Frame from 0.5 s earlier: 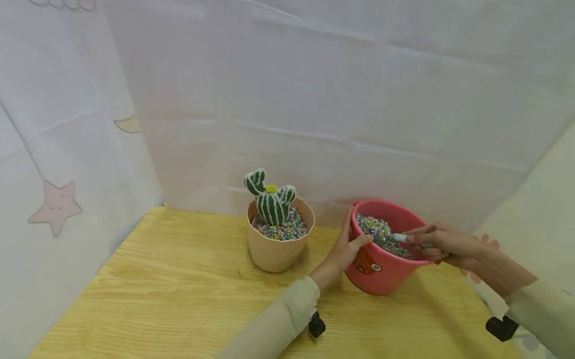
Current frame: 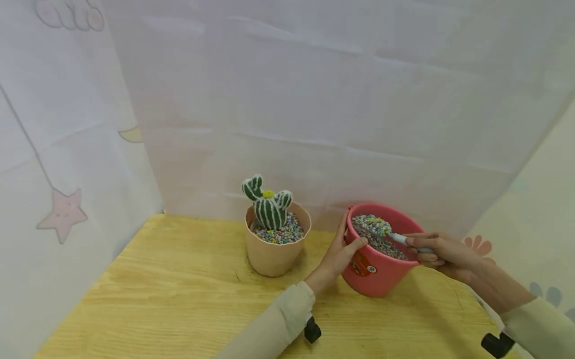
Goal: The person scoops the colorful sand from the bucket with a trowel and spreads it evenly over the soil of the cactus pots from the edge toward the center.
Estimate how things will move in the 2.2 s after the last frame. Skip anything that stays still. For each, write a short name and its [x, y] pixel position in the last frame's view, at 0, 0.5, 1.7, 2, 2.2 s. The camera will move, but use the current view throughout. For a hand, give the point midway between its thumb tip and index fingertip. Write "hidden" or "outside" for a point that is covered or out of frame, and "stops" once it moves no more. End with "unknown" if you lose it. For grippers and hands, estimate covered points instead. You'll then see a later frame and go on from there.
left hand: [348, 222] [350, 223] [331, 236] [308, 237] [275, 228]
right hand: [399, 242] [409, 249] [410, 247] [403, 245] [396, 242]

